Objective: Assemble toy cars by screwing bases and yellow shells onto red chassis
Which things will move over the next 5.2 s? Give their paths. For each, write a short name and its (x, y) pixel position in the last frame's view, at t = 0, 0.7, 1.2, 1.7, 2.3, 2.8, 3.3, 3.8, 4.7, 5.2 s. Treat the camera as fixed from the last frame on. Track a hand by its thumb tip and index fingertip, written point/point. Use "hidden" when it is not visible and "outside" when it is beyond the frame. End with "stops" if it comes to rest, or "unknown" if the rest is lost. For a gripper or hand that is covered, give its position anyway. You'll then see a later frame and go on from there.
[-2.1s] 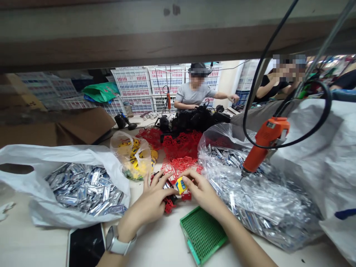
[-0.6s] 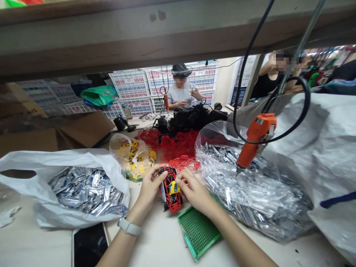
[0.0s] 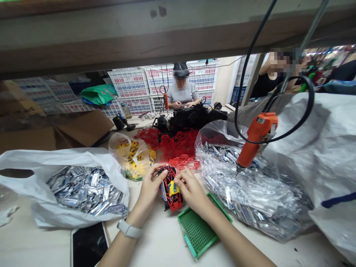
left hand: (168, 170)/(166, 166) (166, 168)/(165, 165) (179, 184)/(164, 159) (171, 179)/(163, 161) (169, 178)/(163, 160) (168, 180)/(164, 158) (169, 178)/(171, 162) (169, 171)/(168, 164) (167, 170)/(166, 162) (172, 184)/(165, 161)
right hand: (175, 178)/(173, 185) (176, 178)/(172, 182) (180, 177)/(173, 178) (174, 185)/(170, 176) (174, 191)/(173, 177) (173, 193)/(171, 179) (174, 192)/(172, 183) (173, 193)/(169, 183) (174, 191)/(167, 187) (174, 191)/(170, 189)

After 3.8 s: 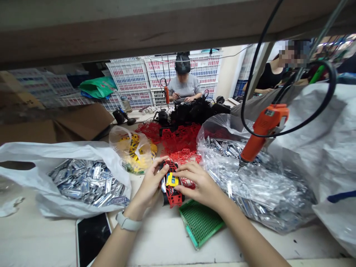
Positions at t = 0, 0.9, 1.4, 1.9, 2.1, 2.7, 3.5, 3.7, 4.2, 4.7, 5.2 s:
red and black toy car chassis: (171, 184) (169, 185) (169, 185) (166, 223) (168, 225) (168, 226) (168, 226) (167, 226) (167, 227) (161, 229) (164, 238)
small yellow shell with blue markings: (172, 179) (171, 179) (170, 183) (167, 220) (171, 222) (170, 222) (170, 219) (170, 220) (169, 220) (162, 222) (165, 231)
orange electric screwdriver: (263, 133) (263, 133) (263, 133) (264, 130) (252, 131) (224, 188) (239, 176) (233, 181) (229, 182) (233, 180) (226, 190)
left hand: (171, 165)/(169, 158) (169, 165)/(167, 156) (174, 178)/(166, 155) (167, 210)/(160, 186) (172, 213)/(162, 191) (171, 211)/(162, 193) (170, 209)/(163, 193) (169, 209)/(163, 194) (169, 209)/(163, 195) (161, 210)/(155, 198) (161, 215)/(157, 204)
right hand: (175, 187)/(171, 178) (176, 185)/(169, 181) (176, 185)/(172, 183) (273, 138)/(243, 139) (240, 156)/(234, 151) (191, 203)/(197, 195) (197, 195)/(203, 184) (192, 196)/(199, 184) (183, 198)/(189, 189) (189, 202)/(195, 189) (181, 210)/(188, 196)

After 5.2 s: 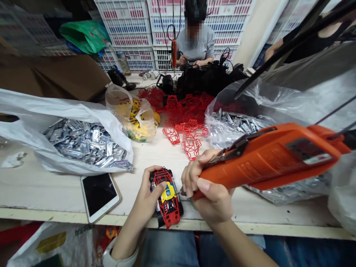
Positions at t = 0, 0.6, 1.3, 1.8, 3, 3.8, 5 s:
orange electric screwdriver: (264, 161) (256, 161) (260, 174) (271, 163) (262, 165) hidden (282, 138)
right hand: (193, 178)/(202, 164) (194, 177)/(200, 166) (191, 189)/(194, 172) (207, 180)/(211, 164) (222, 166)/(234, 158) unknown

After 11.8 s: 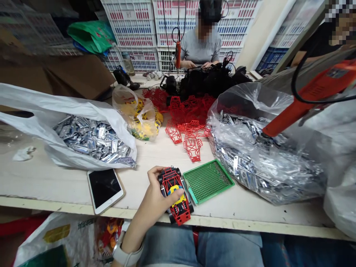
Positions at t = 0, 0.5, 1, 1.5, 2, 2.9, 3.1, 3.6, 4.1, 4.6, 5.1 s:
red and black toy car chassis: (175, 195) (175, 193) (174, 193) (174, 192) (174, 195) (174, 194) (174, 193) (174, 195) (182, 207) (186, 202) (177, 211)
small yellow shell with blue markings: (176, 194) (174, 188) (174, 188) (173, 188) (175, 191) (177, 196) (176, 195) (175, 200) (176, 205) (177, 211) (178, 217)
large orange-yellow shell with blue lettering: hidden (203, 175) (162, 173) (178, 166) (171, 169) (170, 171) (170, 171) (169, 174) (181, 208) (189, 231) (174, 184)
left hand: (179, 186)/(163, 171) (173, 186)/(169, 169) (165, 182)/(165, 182) (168, 193)/(158, 171) (171, 198)/(159, 176) (174, 202)/(153, 176) (173, 201)/(154, 174) (164, 192)/(152, 171) (180, 221)/(179, 200) (182, 228)/(188, 216) (173, 182)/(172, 182)

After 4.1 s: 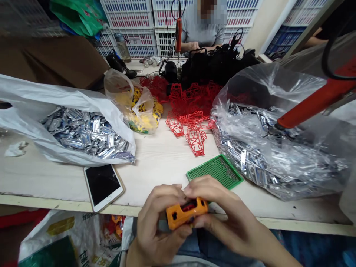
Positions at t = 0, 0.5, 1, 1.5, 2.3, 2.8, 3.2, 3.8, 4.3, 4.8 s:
red and black toy car chassis: (188, 211) (192, 205) (181, 211) (182, 203) (184, 198) stops
small yellow shell with blue markings: (180, 206) (181, 212) (182, 218) (183, 206) (184, 200) stops
large orange-yellow shell with blue lettering: (186, 212) (197, 241) (177, 182) (180, 176) (178, 172) stops
orange electric screwdriver: (317, 99) (317, 99) (317, 99) (321, 142) (320, 142) (299, 144) (299, 146) (304, 147) (278, 130) (274, 131)
left hand: (186, 227)/(184, 203) (188, 235)/(196, 223) (175, 180)/(174, 179) (180, 172)/(177, 176) (181, 169)/(174, 175) (182, 167)/(175, 175) (181, 168)/(173, 176) (182, 167)/(176, 175) (181, 168)/(175, 176) (182, 170)/(174, 178)
right hand: (193, 223)/(181, 196) (206, 236)/(193, 222) (351, 126)/(345, 111) (276, 152)/(290, 128) (250, 155)/(257, 145) (230, 158)/(237, 147) (229, 158)/(236, 148) (235, 158)/(241, 149) (222, 133)/(236, 132) unknown

